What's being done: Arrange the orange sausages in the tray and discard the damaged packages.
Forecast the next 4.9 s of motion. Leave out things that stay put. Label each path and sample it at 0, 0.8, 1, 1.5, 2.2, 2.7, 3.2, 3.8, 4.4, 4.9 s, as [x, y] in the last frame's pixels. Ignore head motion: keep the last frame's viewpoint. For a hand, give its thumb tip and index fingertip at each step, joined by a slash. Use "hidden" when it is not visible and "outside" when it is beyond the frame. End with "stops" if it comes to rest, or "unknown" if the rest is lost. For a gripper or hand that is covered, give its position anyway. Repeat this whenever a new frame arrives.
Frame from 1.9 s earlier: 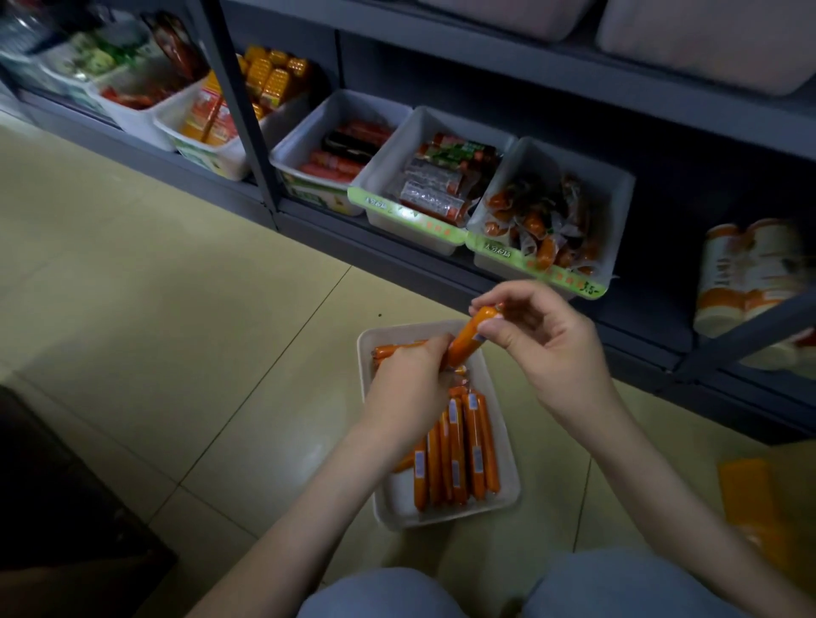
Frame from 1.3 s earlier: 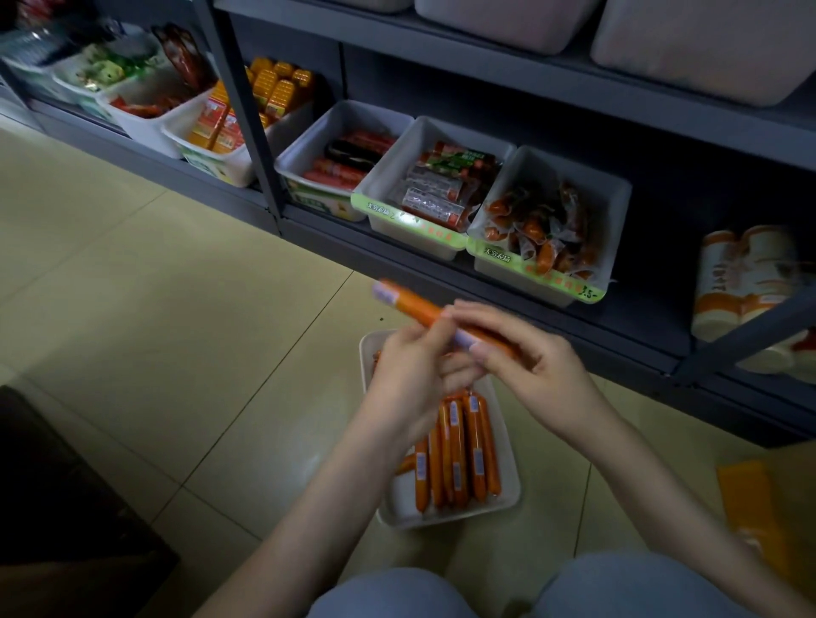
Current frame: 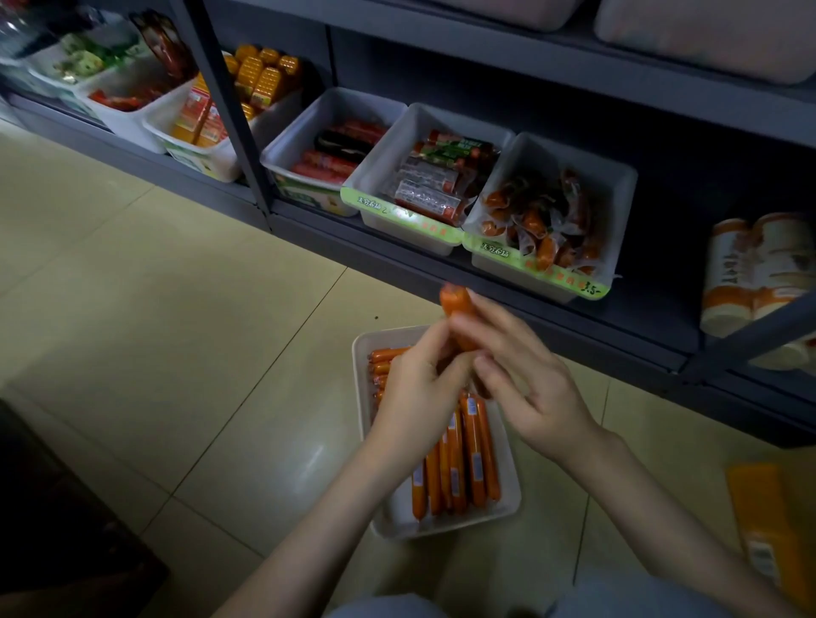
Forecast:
orange wrapped sausage: [462, 321] [461, 438] [462, 442] [472, 450] [472, 450] [472, 450] [472, 450] [472, 450] hidden hidden
orange wrapped sausage: hidden hidden hidden [396, 412] [455, 344] [434, 320] [438, 333] [461, 349] [468, 444] hidden
left hand: [479, 345]/[493, 335] [414, 471]/[401, 454] [410, 464]/[401, 451] [387, 404]/[377, 421] [454, 374]/[459, 371] [437, 337]/[446, 315] [429, 324]/[449, 342] [464, 357]/[479, 351] [392, 419]/[392, 408] [404, 457]/[402, 449]
right hand: [470, 354]/[445, 308] [456, 479]/[450, 449] [457, 468]/[447, 446] [446, 433]/[445, 411] [469, 320]/[458, 304] [432, 353]/[422, 271] [459, 360]/[442, 331] [471, 356]/[434, 340] [463, 449]/[449, 414] [449, 469]/[432, 425]

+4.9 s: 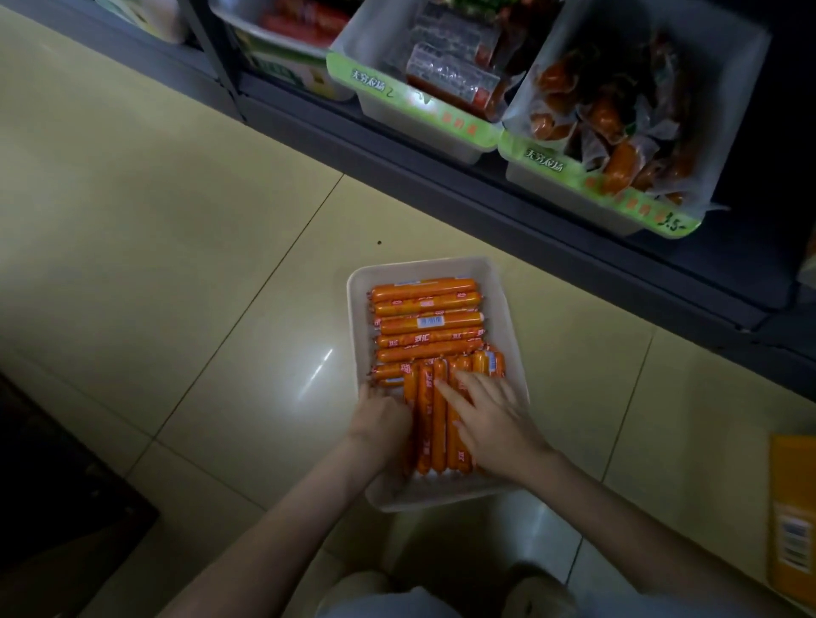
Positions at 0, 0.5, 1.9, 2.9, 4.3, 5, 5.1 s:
orange wrapped sausage: hidden hidden [452, 350] [550, 341] [600, 346] [487, 408] [485, 406]
left hand: [407, 414]/[406, 402] [395, 373]/[393, 348] [401, 410]/[384, 402] [500, 315]/[546, 248] [582, 366]/[592, 335] [380, 399]/[386, 376] [392, 402]/[396, 376]
right hand: [458, 430]/[442, 382] [429, 431]/[410, 396] [505, 300]/[492, 297] [566, 409]/[638, 383] [620, 379]/[582, 333] [478, 422]/[464, 376] [474, 445]/[466, 386]

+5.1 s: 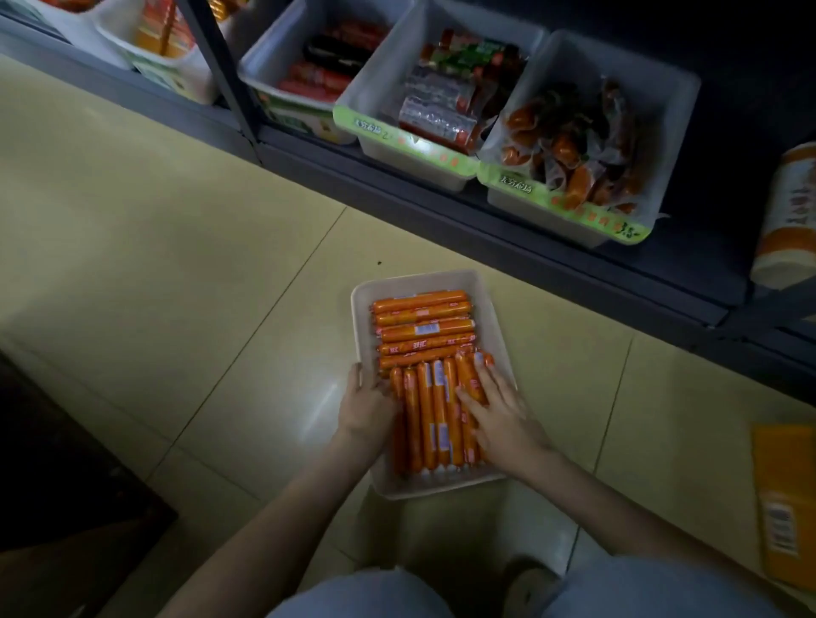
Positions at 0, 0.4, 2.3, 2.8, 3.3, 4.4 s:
orange wrapped sausage: hidden hidden hidden [470, 219] [467, 283] [506, 297]
right hand: [469, 439]/[460, 385] [447, 426]/[430, 376] unknown

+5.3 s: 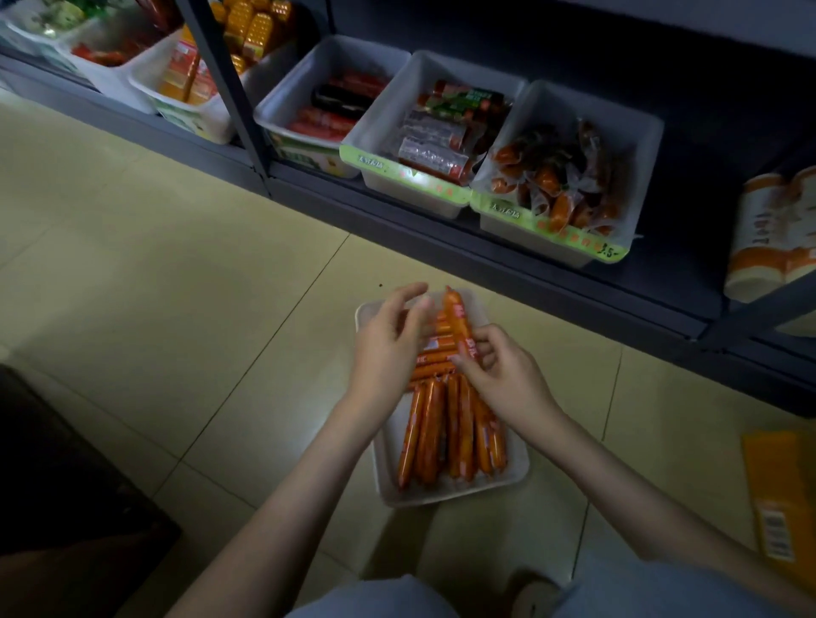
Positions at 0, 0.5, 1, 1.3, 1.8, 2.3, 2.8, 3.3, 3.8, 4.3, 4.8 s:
orange wrapped sausage: [463, 334] [471, 406] [474, 401] hidden hidden hidden hidden hidden hidden hidden hidden
orange wrapped sausage: hidden [429, 368] [428, 367] [428, 356] [453, 344] [459, 342] [455, 343] [439, 342] [471, 343] [468, 317] [461, 418]
left hand: [427, 301]/[433, 290] [412, 381]/[415, 358] [410, 367]/[411, 356] [400, 349]/[395, 343] [429, 374]/[430, 382] [453, 355]/[462, 325] [446, 354]/[458, 324] [436, 317]/[453, 329] [476, 361]/[476, 329] [470, 360]/[484, 339] [403, 392]/[404, 370]
right hand: [451, 353]/[461, 338] [455, 422]/[444, 381] [454, 418]/[448, 374] [462, 389]/[460, 358] [492, 298]/[479, 296] [462, 352]/[463, 320] [469, 354]/[468, 318] [449, 374]/[439, 342] [483, 333]/[476, 294] [460, 345]/[436, 316] [458, 442]/[446, 405]

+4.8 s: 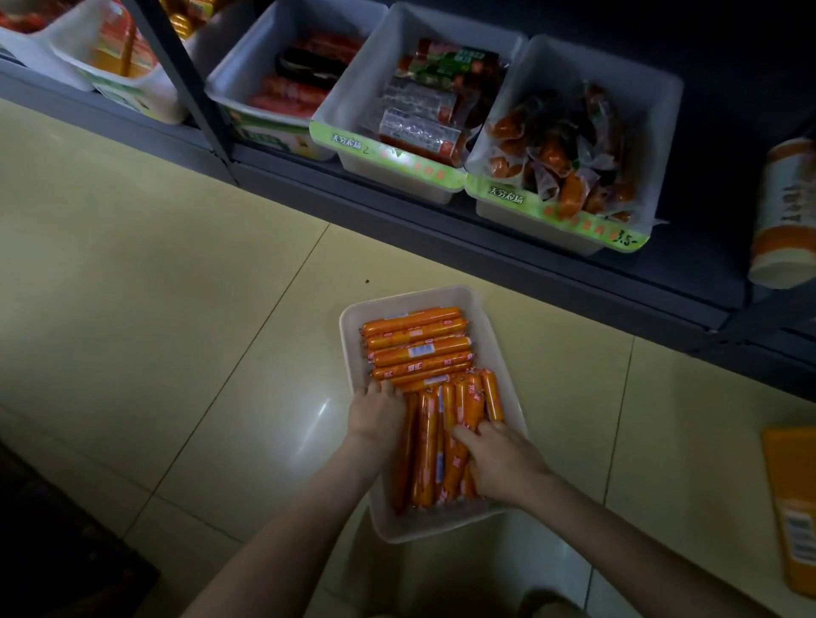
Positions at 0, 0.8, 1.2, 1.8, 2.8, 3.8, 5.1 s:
orange wrapped sausage: [464, 433] [445, 441] hidden hidden hidden hidden hidden
orange wrapped sausage: [421, 381] [413, 356] [459, 369] [492, 370] [489, 379] [493, 409] [496, 437]
left hand: [397, 405]/[398, 379] [355, 385]/[352, 374] [412, 398]/[410, 366] [482, 379]/[486, 337] [480, 407]/[478, 346] [399, 381]/[403, 373] [451, 406]/[451, 401]
right hand: [461, 459]/[446, 417] [452, 420]/[444, 390] [515, 348]/[500, 333] [569, 354]/[537, 338] [500, 385]/[510, 321] [474, 402]/[482, 339] [504, 333]/[486, 335]

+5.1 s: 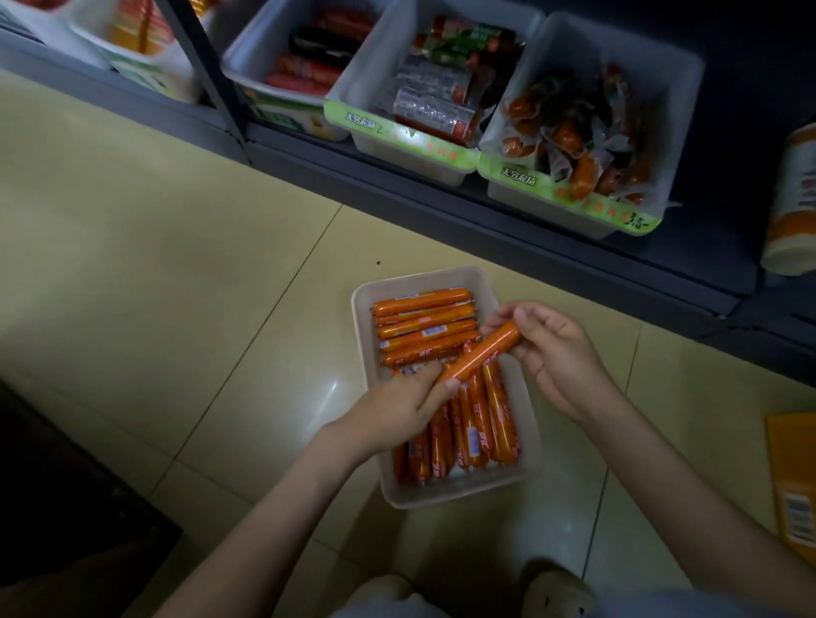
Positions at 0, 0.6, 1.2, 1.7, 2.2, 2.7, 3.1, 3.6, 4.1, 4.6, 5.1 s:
orange wrapped sausage: [474, 358] [488, 400] [493, 376] [520, 396] [515, 361] [440, 418] [452, 432] [434, 418] hidden hidden hidden
orange wrapped sausage: hidden hidden hidden hidden hidden [435, 343] [440, 343] [448, 341] [480, 304] [507, 341] [428, 294]
left hand: [460, 379]/[459, 376] [462, 374]/[469, 335] [482, 330]/[509, 346] [495, 367]/[505, 328] [495, 379]/[500, 356] [410, 367]/[414, 336] [418, 353]/[420, 334] [416, 364]/[418, 360] [455, 335]/[448, 313] [492, 319]/[490, 279] [490, 305]/[488, 300]
right hand: [513, 310]/[495, 312] [476, 403]/[470, 366] [492, 376]/[487, 335] [501, 380]/[514, 333] [493, 353]/[505, 305] [470, 417]/[459, 383] [475, 454]/[453, 417] [458, 355]/[454, 337] [511, 277]/[499, 262] [524, 361]/[508, 330] [509, 345]/[487, 298]

